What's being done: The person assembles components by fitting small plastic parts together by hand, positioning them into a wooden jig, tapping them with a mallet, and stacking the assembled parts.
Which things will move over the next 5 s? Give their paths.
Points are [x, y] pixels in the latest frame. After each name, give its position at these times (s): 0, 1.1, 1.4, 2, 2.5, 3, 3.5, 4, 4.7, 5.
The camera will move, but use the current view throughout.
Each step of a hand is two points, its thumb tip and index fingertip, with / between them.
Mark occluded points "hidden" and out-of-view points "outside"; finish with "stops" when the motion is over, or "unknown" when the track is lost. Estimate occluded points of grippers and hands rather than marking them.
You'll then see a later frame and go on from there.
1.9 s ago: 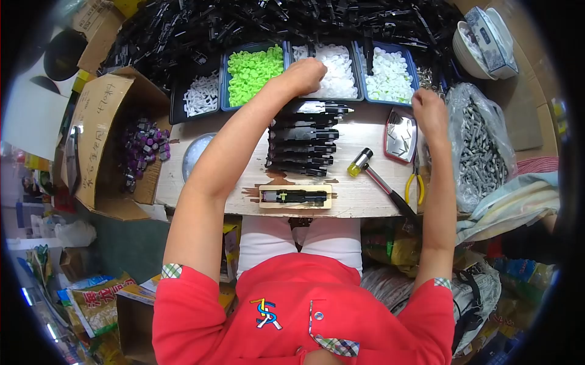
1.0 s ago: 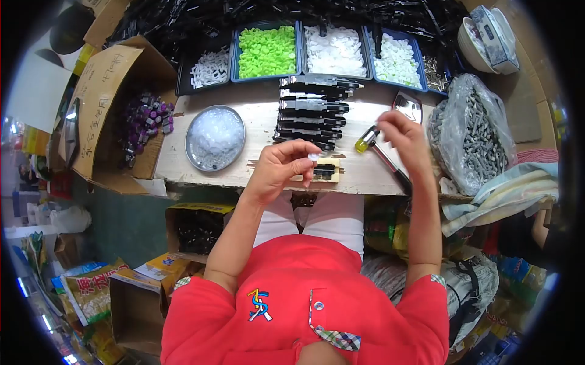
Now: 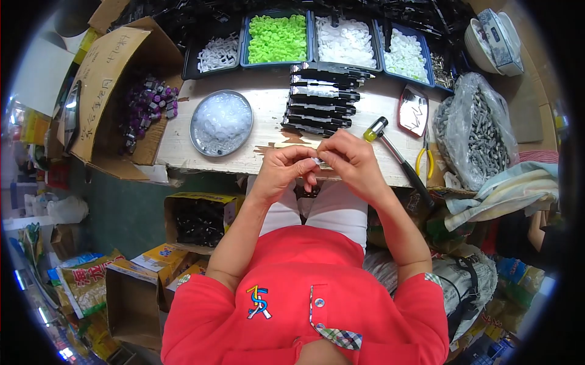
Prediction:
small pale white plastic piece: hidden hidden hidden hidden hidden [392, 99] [343, 143] [328, 147] hidden hidden
left hand: [310, 160]/[318, 154] [302, 163]/[304, 149] [300, 161]/[302, 152] [396, 63]/[398, 65] [400, 68]/[402, 71] [389, 99]/[392, 93] [337, 144]/[337, 136] [320, 148]/[322, 141] [306, 151]/[305, 146] [303, 162]/[301, 158]
right hand: [324, 156]/[322, 152] [312, 162]/[312, 155] [371, 132]/[375, 129] [414, 122]/[409, 122] [422, 121]/[422, 115] [413, 120]/[411, 119] [358, 135]/[351, 135] [333, 141]/[330, 140] [324, 153]/[325, 150] [314, 159]/[316, 155]

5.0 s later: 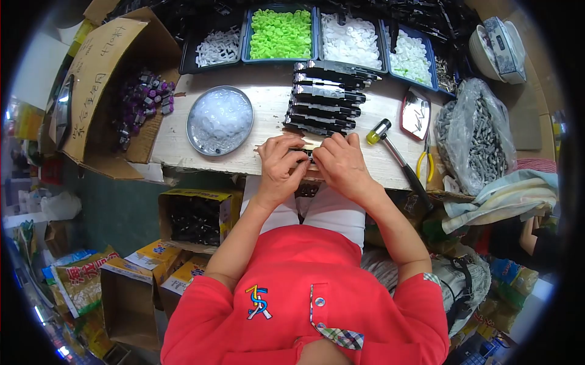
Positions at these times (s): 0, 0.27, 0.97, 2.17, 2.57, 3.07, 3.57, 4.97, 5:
thin white plastic lever: hidden hidden hidden hidden hidden [207, 47] [201, 116] [244, 134] [248, 136]
left hand: [306, 164]/[305, 159] [305, 164]/[305, 160] [310, 163]/[311, 150] [216, 61]/[219, 55] [227, 57]/[218, 55] [213, 41]/[210, 41] [204, 121]/[206, 111] [237, 135]/[237, 130] [243, 136]/[243, 131]
right hand: [317, 161]/[319, 157] [315, 166]/[318, 158] [383, 142]/[388, 137] [471, 147]/[472, 136] [469, 143]/[471, 135] [478, 149]/[481, 147] [485, 140]/[489, 137] [354, 152]/[352, 142] [346, 154]/[344, 143]

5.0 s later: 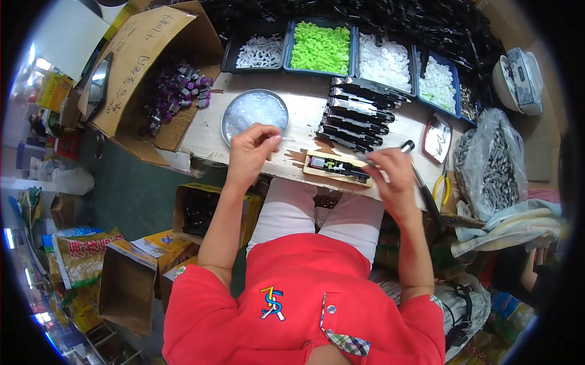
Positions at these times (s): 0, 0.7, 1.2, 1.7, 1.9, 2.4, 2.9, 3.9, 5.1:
long black plastic cover: [424, 60] [424, 60] [424, 60] [424, 60] [424, 60] [424, 60] [424, 60] [447, 53] [335, 164]
thin white plastic lever: [284, 139] [323, 160] hidden hidden hidden hidden hidden hidden hidden
gray plastic rod: [364, 159] [340, 163] [361, 169] [354, 169] [353, 168] [354, 169] [354, 169] [357, 170] hidden
left hand: [279, 138]/[279, 134] [318, 154]/[320, 150] [328, 163]/[328, 153] [339, 172]/[339, 163] [339, 172]/[339, 163] [339, 174]/[340, 168] [339, 174]/[341, 170] [338, 171]/[339, 164] [313, 170]/[321, 148]
right hand: [373, 168]/[372, 157] [346, 171]/[348, 161] [369, 179]/[371, 167] [367, 176]/[368, 166] [366, 175]/[367, 165] [367, 175]/[366, 166] [374, 184]/[367, 175] [438, 52]/[438, 54] [327, 172]/[326, 155]

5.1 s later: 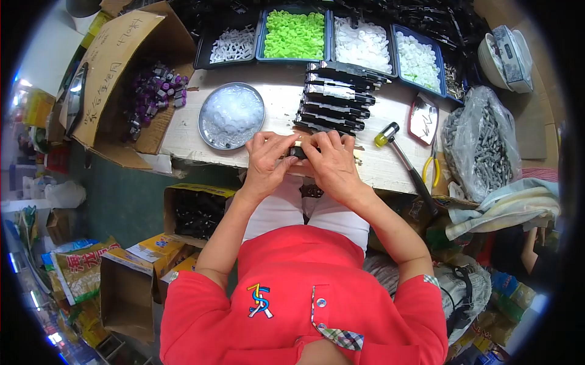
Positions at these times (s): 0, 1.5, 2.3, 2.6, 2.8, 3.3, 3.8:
yellow-faced mallet: [405, 160] [380, 186] [364, 167] [360, 160] [355, 156] [346, 157] [401, 155]
left hand: [293, 160]/[298, 137] [299, 165]/[326, 157] [295, 157]/[308, 135] [315, 184]/[326, 170] [315, 188]/[324, 172] [316, 188]/[325, 175] [311, 161]/[326, 149]
right hand: [308, 161]/[304, 144] [357, 170]/[361, 168] [334, 147]/[343, 148] [331, 146]/[336, 142] [326, 145]/[330, 140] [313, 148]/[319, 144] [395, 145]/[398, 134]

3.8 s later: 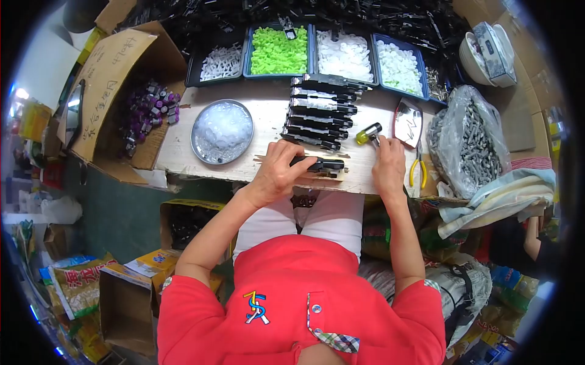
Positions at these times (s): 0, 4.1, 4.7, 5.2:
black plastic housing with fitted parts: [314, 164] [335, 84] stops
long black plastic cover: [314, 162] [335, 83] stops
left hand: [298, 171]/[311, 159] [281, 124]/[283, 115] [281, 125]/[283, 117] [274, 124]/[276, 116]

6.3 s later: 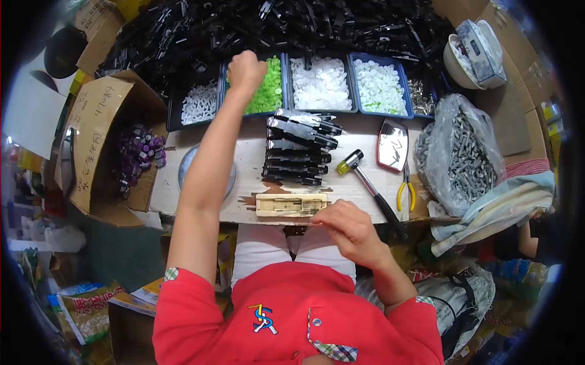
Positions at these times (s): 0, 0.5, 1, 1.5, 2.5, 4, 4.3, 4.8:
black plastic housing shell: hidden [259, 147] [290, 205] [287, 206] stops
small purple and silver part: hidden hidden hidden hidden hidden [161, 194] [181, 199] [267, 206]
left hand: [258, 63]/[251, 62] [248, 161]/[246, 140] [270, 217]/[271, 200] [269, 219]/[266, 199] [212, 113]/[210, 104] [164, 196]/[157, 189] [189, 203]/[183, 193] [267, 211]/[268, 200]
right hand: [330, 227]/[317, 221] [341, 213]/[331, 200] [300, 221]/[286, 203] [299, 220]/[283, 202] [287, 222]/[270, 207] [291, 221]/[269, 208] [290, 220]/[276, 208] [291, 217]/[283, 206]

